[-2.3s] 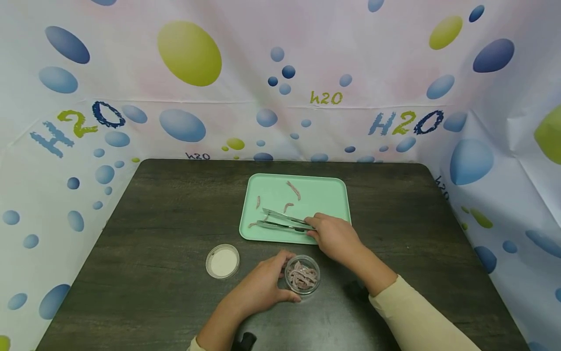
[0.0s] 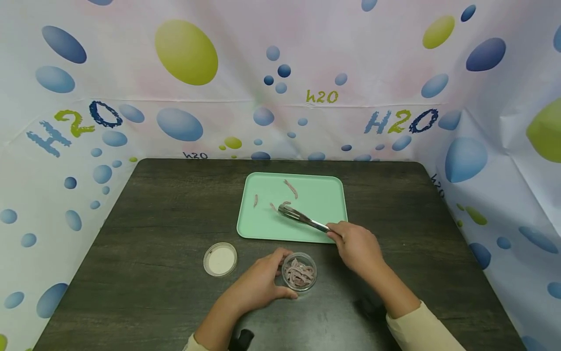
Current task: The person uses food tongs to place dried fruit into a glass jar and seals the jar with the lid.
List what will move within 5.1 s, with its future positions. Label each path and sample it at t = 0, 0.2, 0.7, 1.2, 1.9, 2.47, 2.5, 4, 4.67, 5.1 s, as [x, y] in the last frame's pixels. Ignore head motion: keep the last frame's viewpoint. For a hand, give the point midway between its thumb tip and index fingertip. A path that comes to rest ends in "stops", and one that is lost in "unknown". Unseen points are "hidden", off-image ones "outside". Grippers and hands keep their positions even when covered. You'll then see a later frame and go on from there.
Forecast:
metal food tongs: [320, 226] [329, 226] [345, 235] [363, 255] [361, 284] [360, 283] [362, 282] [353, 237] [337, 227] [329, 224]
pink dried fruit strip: [273, 207] [283, 203] [299, 209] [312, 224] [306, 256] hidden hidden hidden hidden hidden
right hand: [327, 232] [337, 233] [355, 245] [372, 266] [375, 297] [369, 294] [369, 292] [358, 247] [340, 233] [330, 228]

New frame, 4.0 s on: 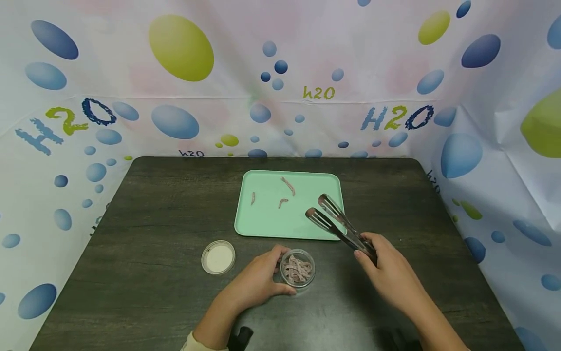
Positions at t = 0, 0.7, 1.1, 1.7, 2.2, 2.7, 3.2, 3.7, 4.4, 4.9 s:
metal food tongs: [351, 234] [335, 224] [326, 221] [321, 212] [321, 212] [325, 213] [335, 214] [344, 221] [352, 246] [358, 270]
bent pink dried fruit strip: [281, 202] [281, 202] [281, 202] [281, 202] [281, 201] [283, 201] [291, 199] [299, 202] [301, 224] [302, 249]
right hand: [356, 243] [337, 230] [328, 225] [324, 216] [324, 217] [329, 217] [339, 221] [349, 229] [358, 253] [363, 278]

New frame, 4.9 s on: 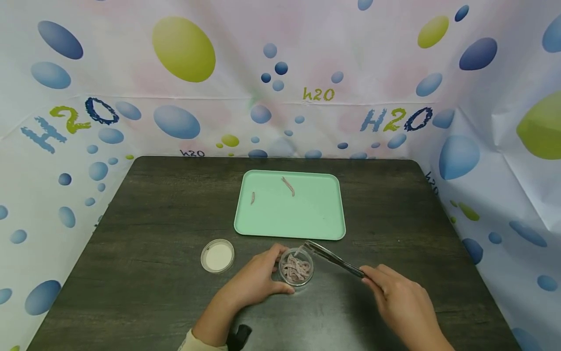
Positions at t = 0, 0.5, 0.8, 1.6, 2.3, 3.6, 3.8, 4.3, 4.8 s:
metal food tongs: [355, 270] [355, 279] [361, 267] [355, 239] [341, 219] [323, 210] stops
right hand: [360, 278] [356, 285] [361, 272] [359, 246] [342, 223] [323, 212] [322, 212] [325, 211] [328, 210]

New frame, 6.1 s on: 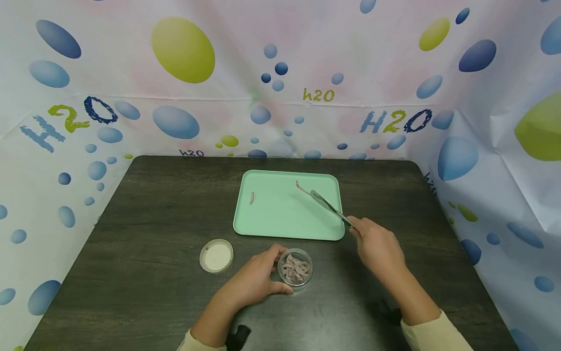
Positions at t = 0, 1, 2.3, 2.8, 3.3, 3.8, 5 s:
metal food tongs: [345, 219] [353, 244] [360, 283] [358, 284] [353, 283] [351, 278] [345, 250]
long pink dried fruit strip: [303, 190] [306, 208] [302, 248] [300, 256] [295, 258] [294, 260] hidden
right hand: [349, 226] [358, 252] [369, 295] [377, 302] [371, 299] [367, 292] [347, 255]

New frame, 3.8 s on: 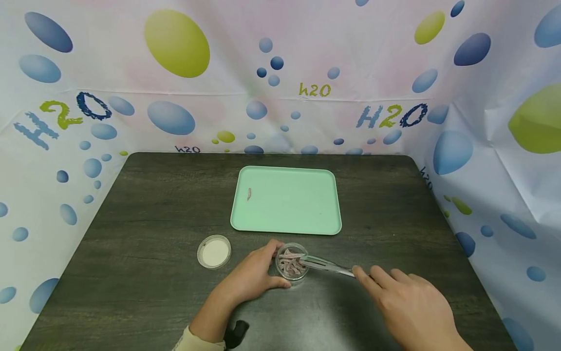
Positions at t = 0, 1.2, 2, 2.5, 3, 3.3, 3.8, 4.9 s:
metal food tongs: [348, 272] [342, 244] [322, 217] [304, 207] [289, 204] [285, 205] [280, 203] [304, 202]
short pink dried fruit strip: [250, 194] [250, 194] [250, 194] [250, 194] [250, 194] [250, 194] [243, 192] [266, 188]
right hand: [364, 286] [344, 249] [326, 221] [307, 212] [289, 207] [284, 206] [282, 205] [305, 205]

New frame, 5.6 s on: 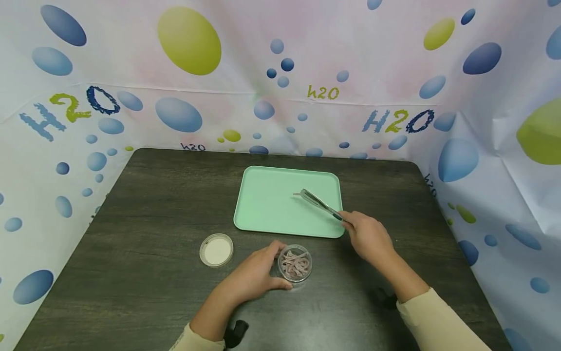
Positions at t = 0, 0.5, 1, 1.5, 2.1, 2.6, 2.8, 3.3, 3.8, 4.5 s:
metal food tongs: [337, 215] [348, 237] [353, 268] [345, 279] [350, 278] [368, 254] [379, 250] [400, 252] stops
short pink dried fruit strip: [298, 194] [304, 213] [298, 240] [292, 256] hidden hidden hidden hidden hidden hidden
right hand: [340, 220] [352, 244] [356, 275] [350, 289] [349, 281] [370, 261] [379, 256] [399, 253] [400, 256] [393, 247]

